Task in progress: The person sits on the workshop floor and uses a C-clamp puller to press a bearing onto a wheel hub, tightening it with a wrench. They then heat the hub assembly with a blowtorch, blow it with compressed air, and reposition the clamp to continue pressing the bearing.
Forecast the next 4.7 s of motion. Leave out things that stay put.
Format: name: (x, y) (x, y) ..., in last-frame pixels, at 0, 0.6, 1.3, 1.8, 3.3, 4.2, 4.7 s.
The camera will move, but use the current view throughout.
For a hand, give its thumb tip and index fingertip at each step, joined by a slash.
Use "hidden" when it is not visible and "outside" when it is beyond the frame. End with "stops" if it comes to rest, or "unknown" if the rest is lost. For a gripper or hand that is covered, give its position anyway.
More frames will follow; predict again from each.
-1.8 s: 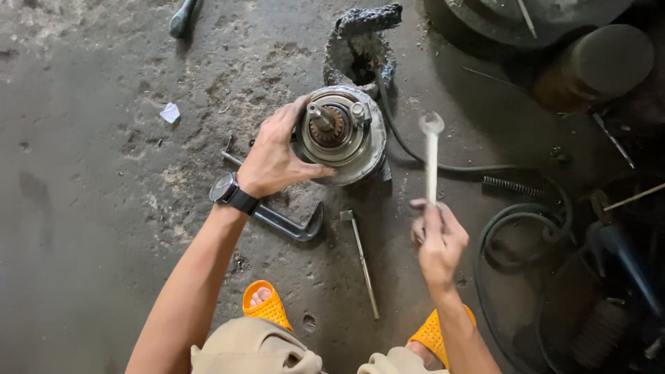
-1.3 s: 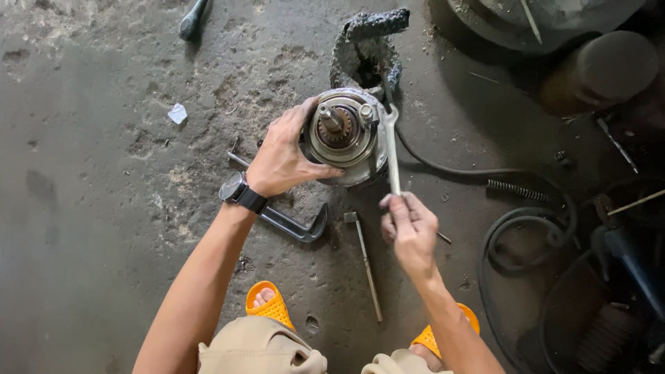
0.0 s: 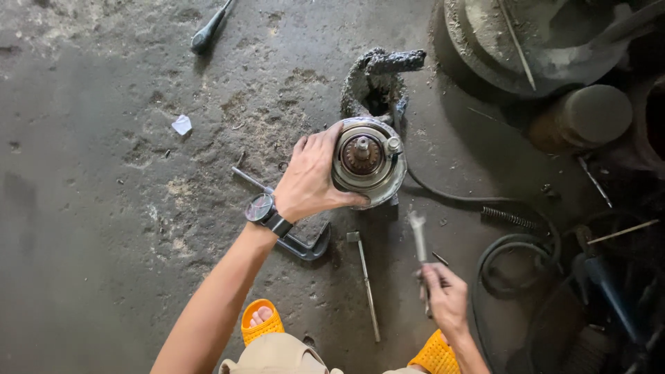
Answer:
silver combination wrench: (422, 260) (386, 224) (381, 218) (401, 210) (472, 190) (407, 259) (407, 259)
dark gray C-clamp: (291, 244) (291, 244) (291, 244) (291, 244) (291, 244) (290, 251) (324, 286)
left hand: (363, 203)/(341, 120) (360, 200)/(340, 124) (363, 204)/(340, 129) (367, 204)/(340, 129) (363, 204)/(345, 125) (273, 219)/(255, 210) (298, 262)/(288, 274)
right hand: (421, 272)/(414, 276) (384, 227)/(379, 233) (380, 217)/(372, 229) (403, 215)/(393, 219) (472, 209)/(469, 203) (355, 275)/(354, 267) (389, 264)/(397, 264)

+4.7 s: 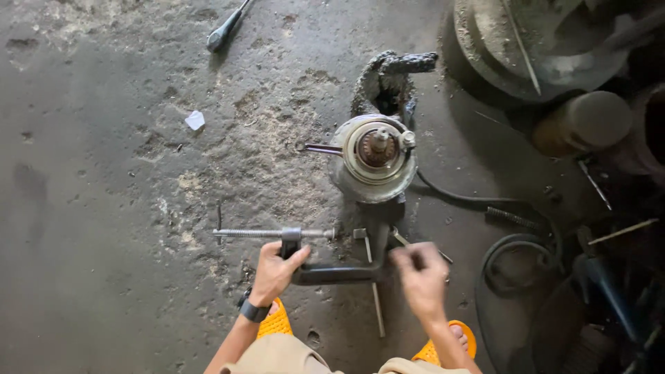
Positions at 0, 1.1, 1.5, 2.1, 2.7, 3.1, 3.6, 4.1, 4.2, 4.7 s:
dark gray C-clamp: (332, 274) (366, 204) (363, 195) (366, 194) (363, 193) (361, 192) stops
left hand: (306, 251)/(297, 262) (303, 177)/(294, 163) (310, 155)/(303, 133) (285, 164)/(283, 139) (276, 164)/(274, 154) (273, 162)/(279, 145) (277, 158)/(281, 146) (276, 160)/(276, 150) (276, 159)/(274, 148) (272, 156)/(279, 147)
right hand: (397, 253)/(404, 254) (428, 155)/(412, 158) (423, 153)/(411, 164) (424, 152)/(415, 170) (421, 153)/(412, 169) (419, 155)/(417, 176) (417, 156)/(414, 179) (413, 156)/(413, 177) (411, 156)/(413, 177) (413, 154)/(406, 169)

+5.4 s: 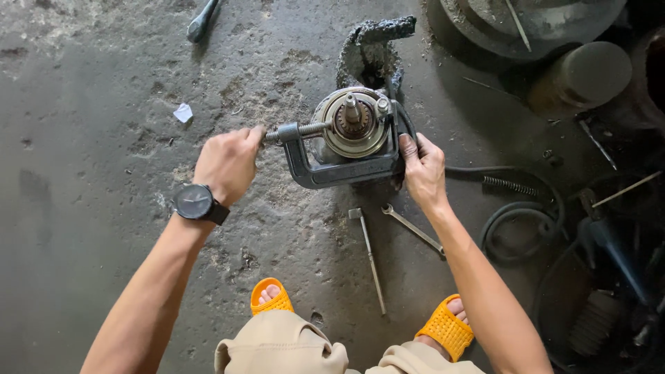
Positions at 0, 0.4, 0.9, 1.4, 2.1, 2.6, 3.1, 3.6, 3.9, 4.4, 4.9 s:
silver combination wrench: (415, 231) (415, 231) (415, 231) (415, 231) (415, 231) (456, 212) (438, 108) (419, 91) (424, 119) (353, 172) (432, 132)
dark gray C-clamp: (351, 172) (352, 175) (350, 175) (353, 175) (351, 181) (353, 179) (350, 181) (345, 177) (344, 176) (338, 178) (334, 187)
left hand: (248, 146)/(258, 130) (241, 149)/(217, 91) (212, 132)/(231, 154) (220, 157)/(229, 145) (225, 159)/(207, 138) (291, 143)/(285, 139) (295, 136)/(307, 143) (290, 135)/(299, 149) (288, 133)/(296, 148) (290, 134)/(295, 150) (282, 140)/(290, 154)
right hand: (402, 135)/(402, 152) (402, 138)/(398, 157) (404, 136)/(398, 156) (405, 137)/(398, 155) (422, 192)/(422, 192) (459, 218)/(456, 208) (444, 106)/(450, 104) (417, 94)/(429, 86) (418, 127)/(429, 135) (352, 175)/(343, 179) (435, 133)/(430, 128)

